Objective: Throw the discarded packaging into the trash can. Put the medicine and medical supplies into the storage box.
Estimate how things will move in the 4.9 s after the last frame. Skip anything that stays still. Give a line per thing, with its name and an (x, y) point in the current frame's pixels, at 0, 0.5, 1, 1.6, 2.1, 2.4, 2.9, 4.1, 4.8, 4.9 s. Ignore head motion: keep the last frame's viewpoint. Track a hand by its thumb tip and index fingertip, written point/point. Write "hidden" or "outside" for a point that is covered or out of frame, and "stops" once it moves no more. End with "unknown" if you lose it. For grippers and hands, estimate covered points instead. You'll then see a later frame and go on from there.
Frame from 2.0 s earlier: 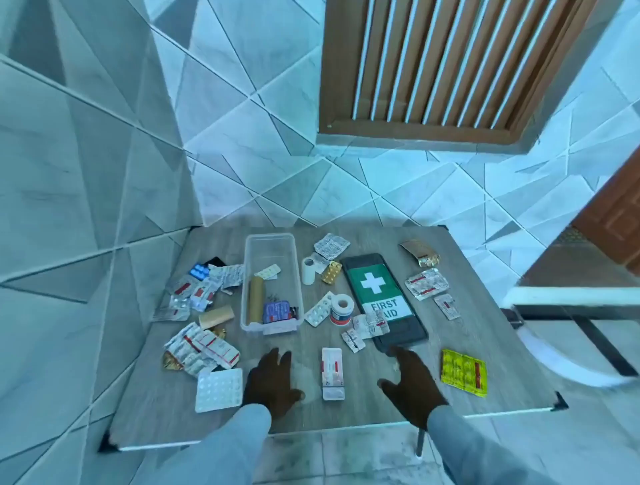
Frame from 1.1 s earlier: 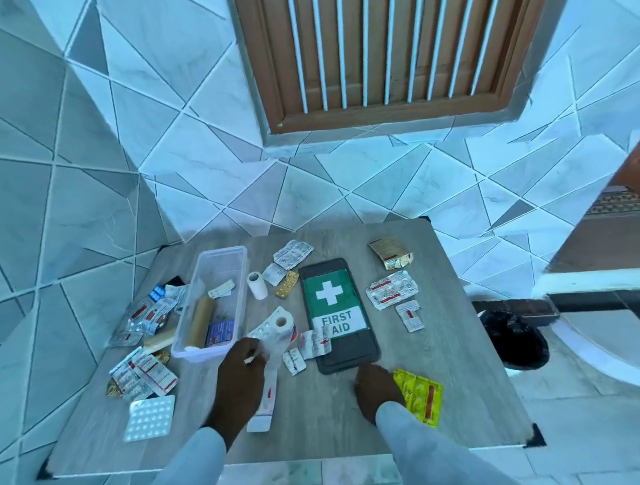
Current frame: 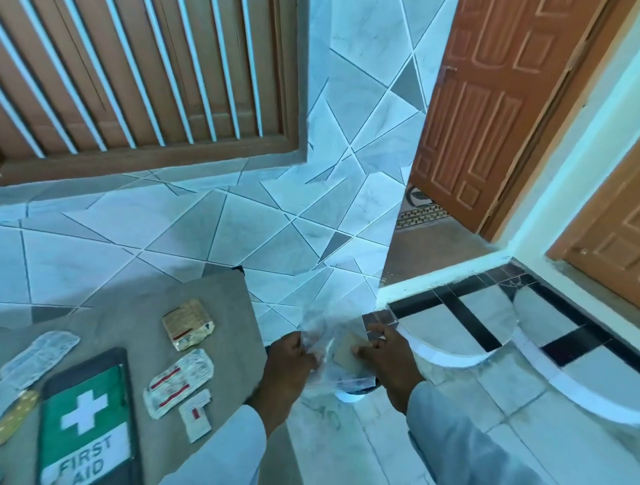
clear plastic wrapper: (330, 350) (363, 323) (368, 327) (356, 355) (352, 362) (352, 362) hidden hidden hidden hidden
small beige packaging scrap: (349, 352) (389, 320) (384, 318) (361, 346) hidden hidden hidden hidden hidden hidden
left hand: (319, 360)/(322, 350) (352, 329)/(355, 322) (344, 333)/(347, 326) (338, 345)/(343, 349) (326, 312)/(329, 310) (321, 263)/(323, 259) (279, 234)/(279, 224) unknown
right hand: (352, 348)/(358, 332) (396, 324)/(396, 315) (390, 309)/(385, 298) (361, 343)/(358, 338) (344, 315)/(341, 312) (328, 269)/(324, 263) (319, 234)/(312, 211) outside outside outside

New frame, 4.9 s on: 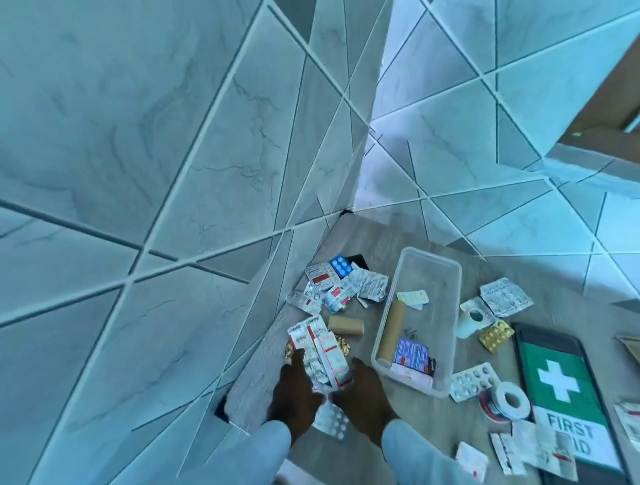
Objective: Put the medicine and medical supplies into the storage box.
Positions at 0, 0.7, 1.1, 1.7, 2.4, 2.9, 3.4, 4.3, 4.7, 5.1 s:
large white blister pack: (331, 420) (315, 402) (307, 390) (411, 350) (409, 373) stops
bunch of long red-and-white medicine strips: (320, 352) (329, 345) (364, 326) (462, 322) (432, 352) (415, 346) stops
white gauze roll: (470, 323) (470, 323) (470, 323) (470, 323) (470, 323) (470, 323) (475, 321) (405, 297) (401, 287) (399, 287)
red, white and blue tape spool: (506, 403) (506, 403) (506, 403) (506, 403) (506, 403) (507, 401) (509, 398) (477, 282) (430, 265) (416, 264)
left hand: (324, 395)/(306, 353) (313, 387)/(308, 357) (313, 377)/(304, 357) (416, 338)/(412, 331) (400, 328)/(406, 329) (400, 319)/(410, 319) (487, 328)/(492, 301) (422, 267)/(419, 268) (386, 283)/(396, 278) (345, 281)/(354, 283)
right hand: (335, 397)/(345, 379) (330, 368)/(324, 368) (374, 349)/(368, 348) (502, 341)/(496, 337) (454, 361)/(454, 358) (467, 344)/(477, 330) (497, 402)/(511, 378) (462, 280)/(481, 274) (419, 263)/(437, 266) (419, 268)/(419, 254)

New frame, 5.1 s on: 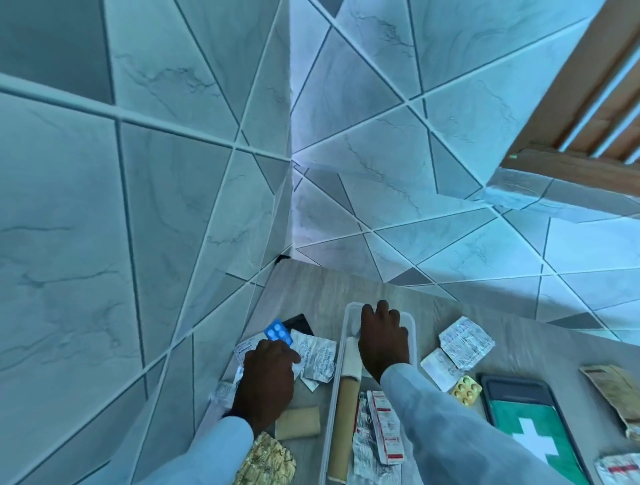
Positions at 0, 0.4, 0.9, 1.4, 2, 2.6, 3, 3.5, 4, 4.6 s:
red, white and blue tape spool: (366, 329) (352, 326) (361, 326) stops
short tan bandage roll: (298, 422) (298, 422) (308, 426) (297, 387) (400, 341) (400, 330) (399, 339) (395, 335) stops
large gold foil medicine strip: (266, 462) (266, 462) (266, 462) (266, 462) hidden hidden hidden hidden hidden outside
left hand: (281, 372)/(293, 369) (276, 390)/(287, 386) (303, 419)/(306, 393) (295, 413)/(293, 379) (388, 346)/(396, 328) (401, 336)/(395, 316) (407, 327)/(395, 321) (375, 360)/(389, 327) (385, 370)/(387, 358) outside/(279, 426)
right hand: (370, 334)/(367, 314) (368, 336)/(354, 315) (410, 368)/(399, 342) (440, 429)/(434, 402) (439, 405)/(433, 381) (419, 404)/(412, 381) (407, 404)/(404, 383) (408, 410)/(404, 379) (452, 457)/(458, 421) outside/(443, 444)

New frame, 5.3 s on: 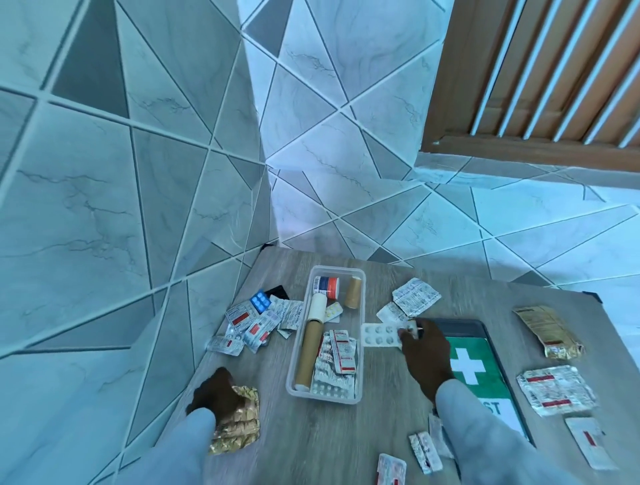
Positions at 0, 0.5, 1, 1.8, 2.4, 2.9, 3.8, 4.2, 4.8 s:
large gold foil medicine strip: (236, 420) (309, 356) (333, 368) (310, 368) stops
white ten-tablet blister strip: (387, 334) (346, 370) hidden hidden hidden hidden hidden hidden hidden
long white medicine strip with red stripe: (391, 470) (391, 470) outside (330, 359) hidden hidden hidden (335, 366) hidden
bunch of small silver medicine strips: (255, 324) (255, 324) (255, 324) (255, 324) (249, 321) (252, 329) (263, 332) (330, 320) (339, 348)
silver blister strip with round tablets: hidden hidden hidden hidden hidden hidden (242, 369) (233, 359) (233, 359)
left hand: (251, 402)/(235, 387) (282, 341)/(294, 332) (306, 357)/(313, 345) (271, 327)/(266, 326) (240, 344)/(236, 321) (237, 336)/(231, 311) (246, 321)/(245, 298) (307, 319)/(298, 296) (335, 325)/(328, 322)
right hand: (401, 328)/(404, 326) (371, 383)/(378, 369) (396, 449)/(397, 435) (341, 332)/(340, 335) (253, 322)/(260, 282) (255, 329)/(265, 285) (262, 310)/(256, 309) (347, 313)/(340, 312) (366, 310)/(364, 309)

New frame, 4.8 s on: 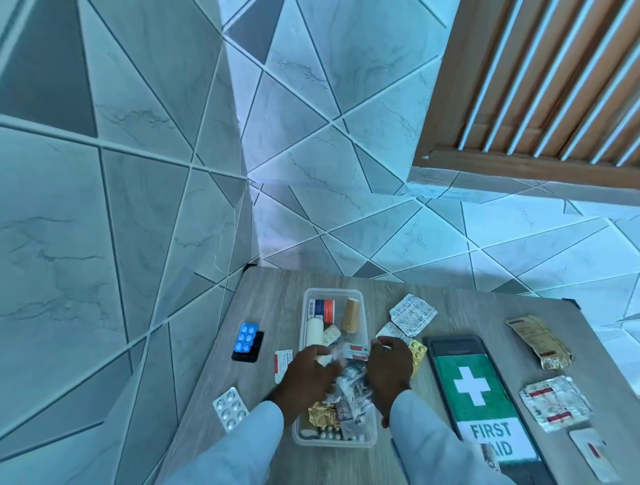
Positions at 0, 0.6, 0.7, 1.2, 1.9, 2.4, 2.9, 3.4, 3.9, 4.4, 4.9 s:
bunch of small silver medicine strips: (350, 385) (338, 394) (337, 395) (328, 390) (331, 403) stops
blue blister pack: (245, 337) (245, 337) (245, 337) (245, 337) (245, 337) (247, 330) (238, 321) (294, 318) (357, 352) stops
black medicine strip: (250, 350) (250, 350) (250, 350) (250, 350) (250, 350) (256, 339) (253, 333) (307, 337) (341, 365) (338, 360) (338, 360)
silver blister strip with round tablets: (231, 409) (231, 409) (231, 409) (231, 409) (233, 390) (246, 371) (249, 359) (291, 362) (357, 406) (357, 408) (357, 411)
small white medicine packet with red label: (283, 365) (283, 365) (283, 365) (283, 365) hidden hidden hidden (335, 346) hidden hidden hidden
white and silver strip with red print: (486, 456) (486, 456) (486, 456) (486, 456) (486, 456) (486, 456) (486, 456) (486, 456) (486, 456) (486, 456) (485, 471)
left hand: (344, 361)/(334, 356) (318, 369)/(328, 350) (324, 369)/(328, 355) (277, 372)/(274, 360) (220, 373)/(232, 354) (253, 349)/(240, 331) (254, 338)/(246, 331) (300, 345)/(289, 315) (350, 387)/(339, 354) (397, 366)/(392, 358) outside/(481, 445)
right hand: (374, 339)/(372, 338) (351, 392)/(361, 384) (347, 410)/(360, 398) (339, 415)/(348, 406) (276, 361)/(272, 349) (279, 357)/(279, 346) (273, 356)/(269, 349) (349, 334)/(349, 336) (379, 386)/(372, 377) (502, 470)/(504, 465) outside

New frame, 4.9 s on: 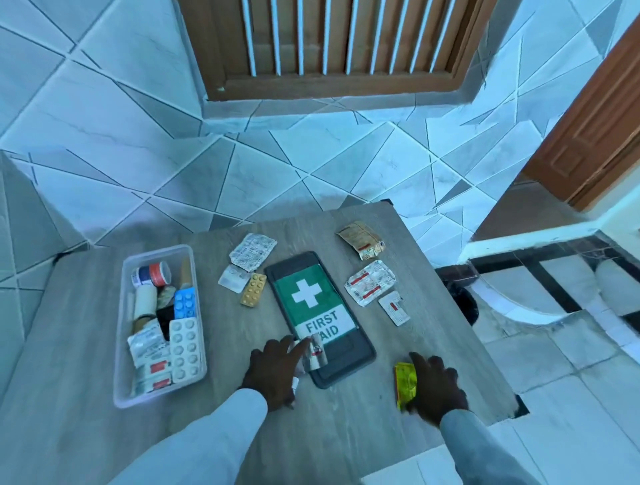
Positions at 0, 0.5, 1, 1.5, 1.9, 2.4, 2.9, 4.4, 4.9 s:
yellow blister pack: (406, 385) (402, 362) (321, 355) (185, 327) (154, 349) (156, 356) (172, 344) stops
small white foil strip: (293, 388) (294, 374) (299, 370) (166, 334) (133, 353) hidden hidden hidden hidden
white and silver strip with red print: (311, 354) (320, 360) (304, 360) (175, 325) (141, 329) (143, 354) (145, 335) stops
small gold blister pack: (253, 290) (253, 290) (253, 290) (253, 290) (253, 290) (253, 290) (253, 290) (267, 286) (263, 297)
small square silver strip: (234, 278) (234, 278) (234, 278) (234, 278) (234, 278) (234, 278) (234, 278) (251, 282) (247, 281)
left hand: (294, 402)/(306, 337) (295, 378)/(302, 372) (305, 363)/(305, 359) (179, 335)/(165, 316) (131, 352)/(141, 336) (116, 357)/(128, 347) (203, 300)/(204, 297) (269, 292)/(240, 272) (258, 290)/(247, 286)
right hand: (406, 413)/(412, 353) (403, 357)/(406, 352) (330, 360)/(330, 360) (202, 329)/(205, 332) (162, 345)/(182, 329) (147, 373)/(163, 351) (246, 314)/(256, 309) unknown

